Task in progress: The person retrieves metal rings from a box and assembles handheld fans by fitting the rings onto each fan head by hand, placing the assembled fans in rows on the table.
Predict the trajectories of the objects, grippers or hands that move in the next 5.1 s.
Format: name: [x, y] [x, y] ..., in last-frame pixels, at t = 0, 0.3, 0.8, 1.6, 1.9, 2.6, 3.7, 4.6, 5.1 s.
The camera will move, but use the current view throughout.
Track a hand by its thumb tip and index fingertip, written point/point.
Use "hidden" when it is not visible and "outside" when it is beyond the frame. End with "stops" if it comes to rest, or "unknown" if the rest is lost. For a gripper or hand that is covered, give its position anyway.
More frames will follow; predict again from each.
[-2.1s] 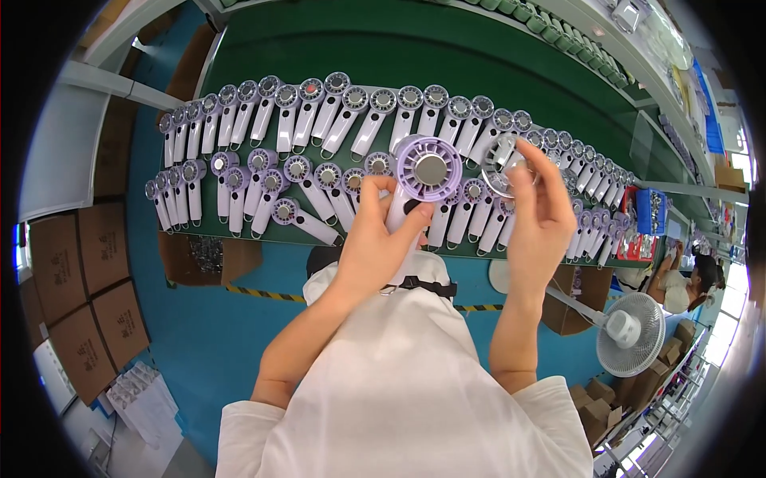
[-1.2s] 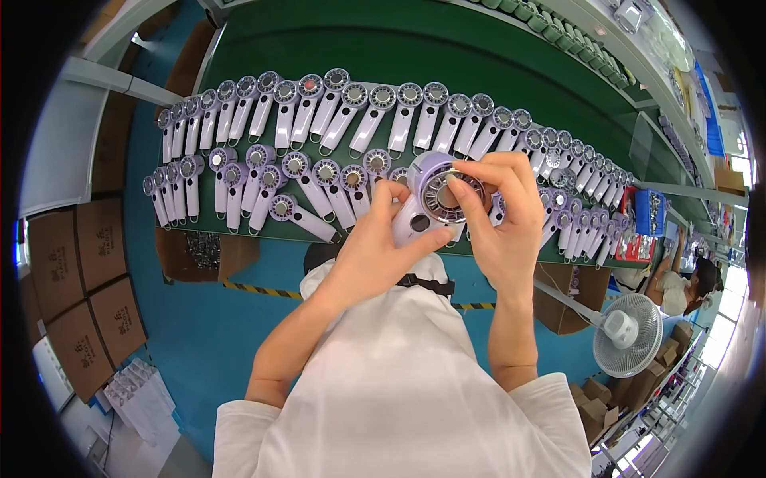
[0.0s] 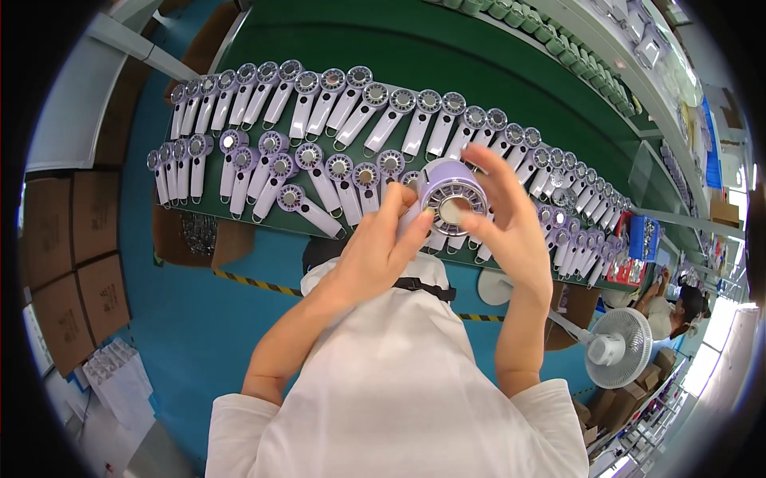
lilac handheld fan: [433, 209] [379, 203] [237, 186] [215, 177] [208, 174] stops
lilac handheld fan: [229, 161] [229, 161] [229, 161] [229, 161] [229, 161] [194, 156] [430, 193] [427, 195] [438, 196]
shiny metal ring: [456, 208] [399, 193] [232, 165] hidden hidden hidden [209, 157] stops
shiny metal ring: hidden hidden hidden hidden hidden [548, 180] [523, 192] [507, 181] [503, 207]
left hand: [426, 215]/[411, 209] [379, 207]/[371, 204] [249, 197]/[229, 187] [227, 184]/[215, 179] [227, 179]/[214, 173] [217, 158]/[210, 159] [443, 217]/[422, 200] [435, 220]/[420, 198] [458, 221]/[432, 201]
right hand: [448, 219]/[474, 149] [394, 217]/[404, 152] [273, 191]/[289, 158] [372, 220]/[378, 212] [493, 215]/[489, 214] [538, 185]/[542, 187] [507, 197]/[519, 172] [491, 194]/[504, 156] [513, 194]/[515, 184]

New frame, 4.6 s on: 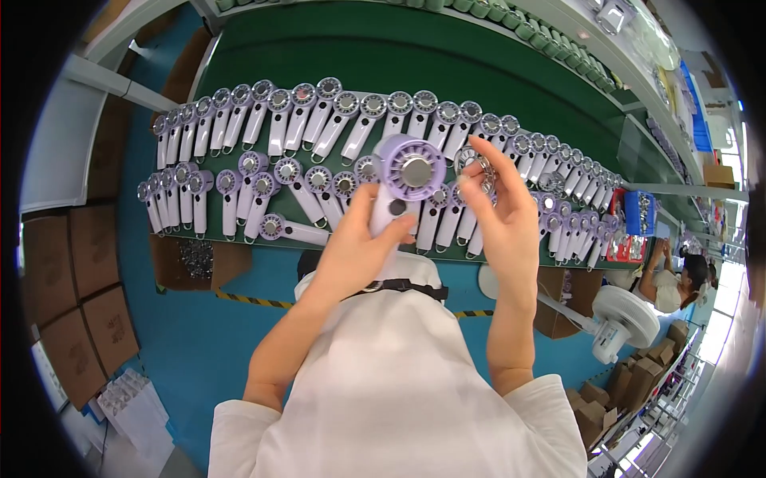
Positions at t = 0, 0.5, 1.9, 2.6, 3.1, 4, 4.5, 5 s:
lilac handheld fan: [403, 195] [413, 194] [383, 207] [198, 218] [210, 190] [217, 188] stops
lilac handheld fan: [229, 201] [229, 201] [229, 201] [229, 201] [229, 201] [227, 205] [226, 180] [411, 167]
shiny metal ring: [475, 170] [473, 196] [387, 199] [189, 201] [208, 173] [213, 168] stops
shiny metal ring: hidden hidden hidden hidden hidden hidden [548, 184] [532, 173]
left hand: [410, 219]/[395, 199] [431, 216]/[406, 200] [385, 219]/[372, 207] [225, 222]/[209, 216] [234, 196]/[219, 189] [231, 211]/[219, 206] [222, 195]/[212, 192] [409, 200]/[390, 179]
right hand: [461, 185]/[470, 145] [483, 182]/[484, 171] [404, 223]/[407, 153] [252, 226]/[258, 204] [261, 249]/[269, 230] [531, 203]/[530, 206] [538, 187]/[547, 185] [533, 177]/[532, 172]

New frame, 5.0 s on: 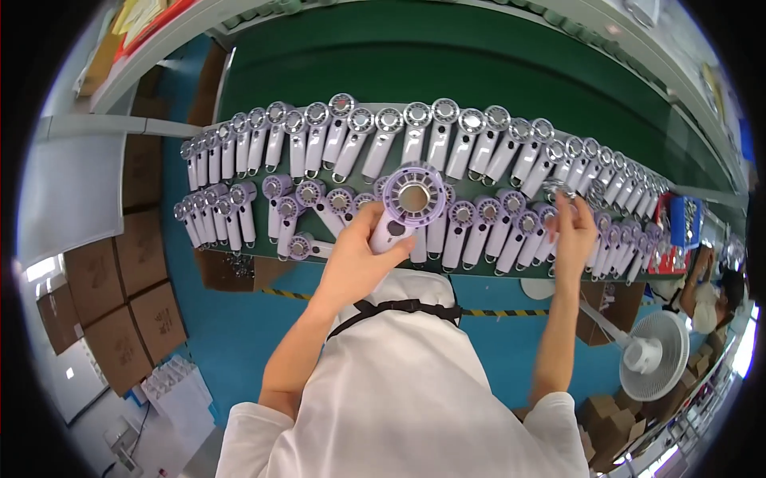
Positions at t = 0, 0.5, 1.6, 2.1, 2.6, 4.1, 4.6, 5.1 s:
lilac handheld fan: [401, 219] [429, 262] [405, 270] [405, 266] [409, 285] [244, 221] [263, 205] [257, 210]
shiny metal ring: [559, 195] [483, 218] [438, 216] [467, 265] [434, 281] [241, 202] [262, 186] [255, 192]
left hand: [410, 243]/[394, 216] [442, 271]/[421, 240] [432, 268]/[407, 242] [430, 273]/[410, 243] [441, 289]/[418, 259] [274, 218]/[258, 211] [283, 211]/[269, 202] [276, 219]/[266, 207]
right hand: [560, 200]/[559, 193] [456, 262]/[495, 199] [437, 261]/[460, 200] [487, 253]/[503, 218] [455, 254]/[461, 243] [344, 256]/[349, 228] [368, 262]/[378, 238] [549, 216]/[549, 216]

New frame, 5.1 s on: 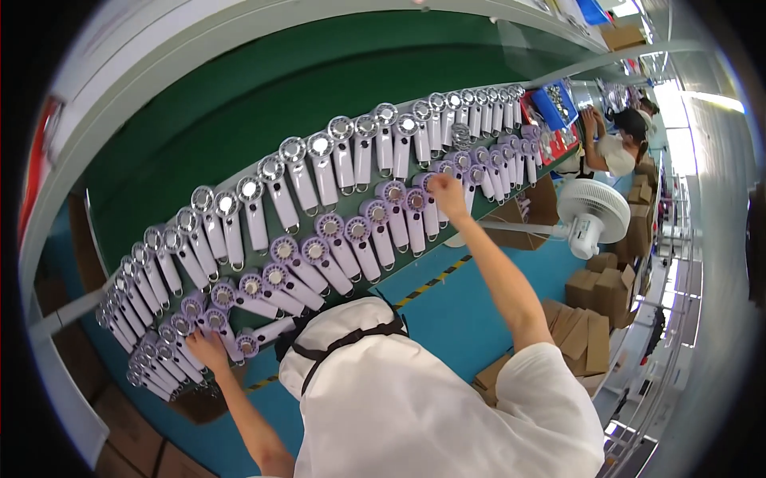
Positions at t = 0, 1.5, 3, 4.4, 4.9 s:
lilac handheld fan: [203, 323] [307, 317] [321, 325] [270, 360] [209, 382]
shiny metal ring: hidden [355, 242] [338, 291] [274, 317] [206, 352]
left hand: [211, 334]/[196, 329] [332, 307]/[300, 294] [353, 316]/[321, 298] [296, 343]/[266, 332] [230, 362]/[216, 366]
right hand: [428, 181]/[428, 180] [367, 237]/[359, 211] [354, 282]/[341, 265] [283, 344]/[255, 291] [271, 337]/[257, 318]

